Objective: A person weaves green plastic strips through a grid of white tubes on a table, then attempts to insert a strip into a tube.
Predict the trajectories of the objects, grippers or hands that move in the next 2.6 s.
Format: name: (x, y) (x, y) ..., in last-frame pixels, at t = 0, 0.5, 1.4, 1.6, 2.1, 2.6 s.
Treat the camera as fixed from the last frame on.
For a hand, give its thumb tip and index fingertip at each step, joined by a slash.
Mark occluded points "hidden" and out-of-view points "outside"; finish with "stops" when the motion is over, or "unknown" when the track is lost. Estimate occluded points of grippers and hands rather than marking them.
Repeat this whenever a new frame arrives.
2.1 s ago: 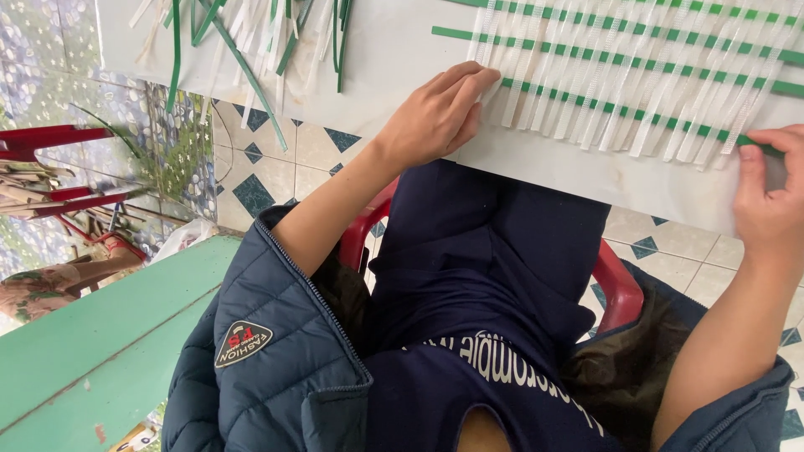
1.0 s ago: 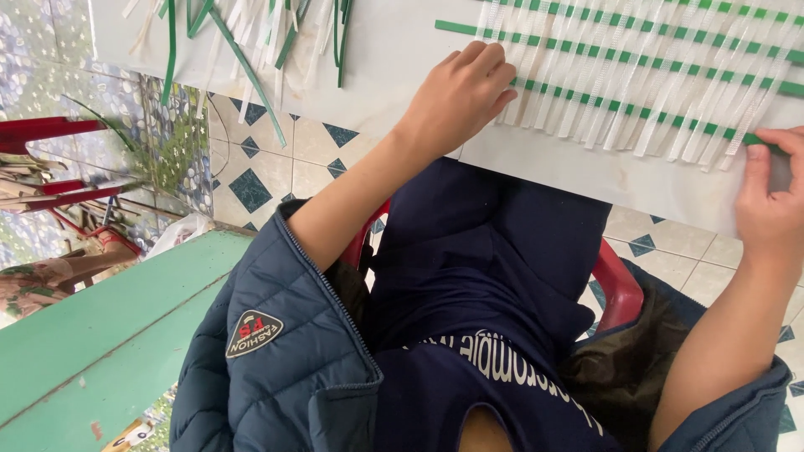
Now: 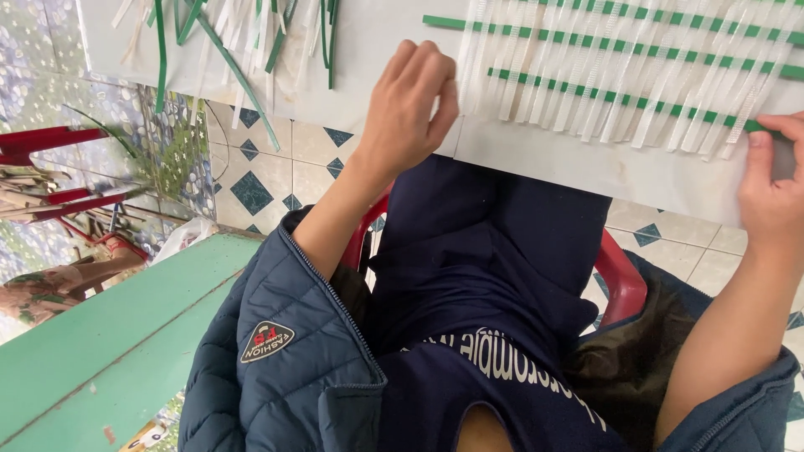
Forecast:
left hand: (445, 78)/(445, 87) (466, 68)/(490, 84) (315, 59)/(353, 84) (354, 40)/outside (483, 123)/(497, 37) (470, 119)/(494, 39)

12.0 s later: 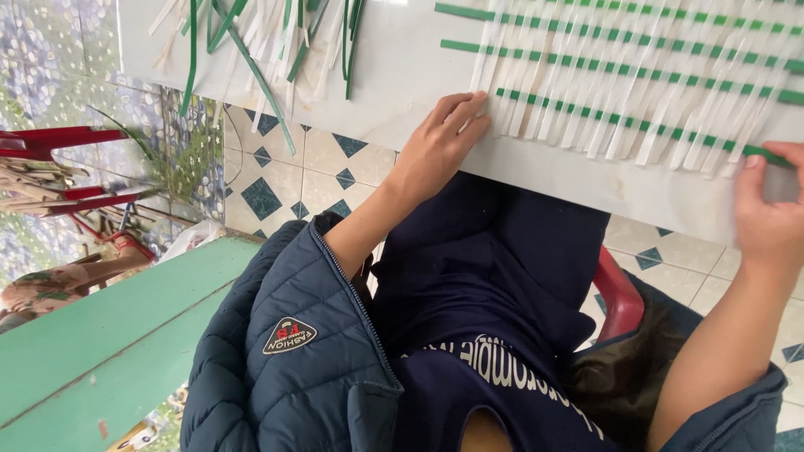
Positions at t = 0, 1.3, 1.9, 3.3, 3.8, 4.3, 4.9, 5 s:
green plastic strip: hidden (650, 128) (650, 130) hidden (629, 118) stops
left hand: (455, 124)/(480, 122) (464, 123)/(488, 102) (494, 148)/(486, 123) (446, 116)/(482, 110) (477, 115)/(482, 112) (484, 125)/(480, 116) (480, 119)/(471, 117) (476, 115)/(469, 121)

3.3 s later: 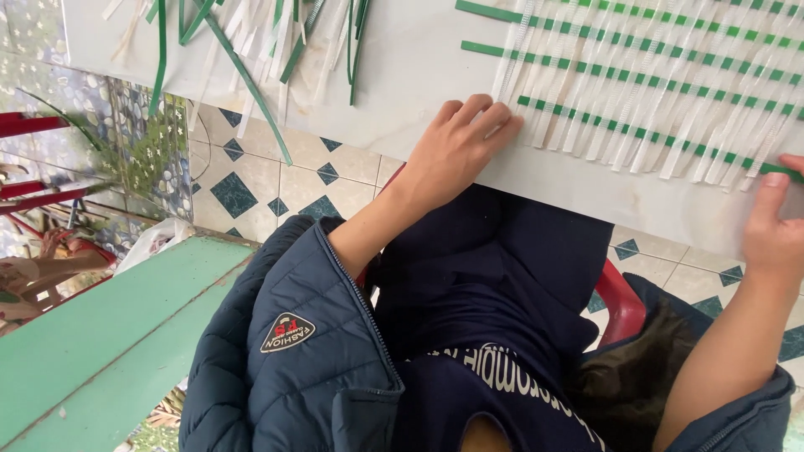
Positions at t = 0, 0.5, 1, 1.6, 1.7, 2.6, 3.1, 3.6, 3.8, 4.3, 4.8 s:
left hand: (468, 128)/(509, 124) (500, 128)/(508, 125) (505, 137)/(503, 128) (501, 130)/(493, 129) (497, 126)/(490, 133) (503, 125)/(503, 127) (483, 131)/(500, 124) (485, 135)/(501, 127) (474, 127)/(500, 127) (486, 125)/(503, 126) (485, 126)/(499, 129)

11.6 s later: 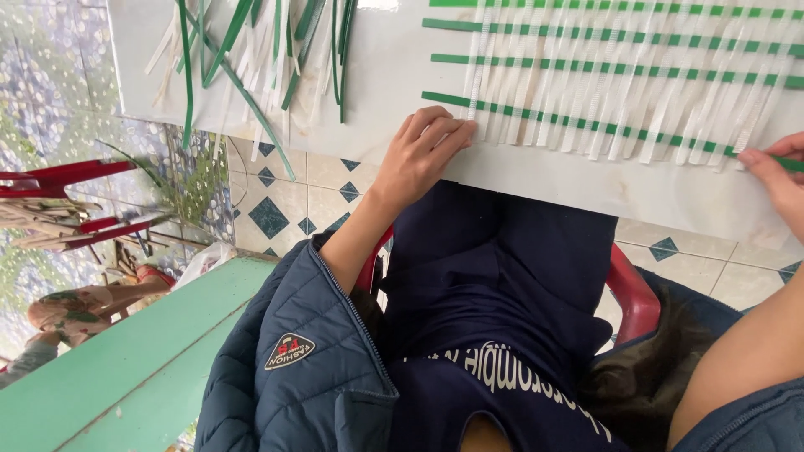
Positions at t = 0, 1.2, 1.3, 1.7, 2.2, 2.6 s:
green plastic strip: (628, 131) (642, 127) (640, 124) (643, 116) (640, 129) (645, 118)
left hand: (466, 130)/(471, 126) (499, 103)/(534, 62) (500, 99)/(533, 63) (501, 97)/(533, 63) stops
right hand: (748, 151)/(771, 151) (789, 139)/(799, 138) (788, 134)/(798, 133) outside (785, 152)/(795, 131) (782, 131)/(802, 118)

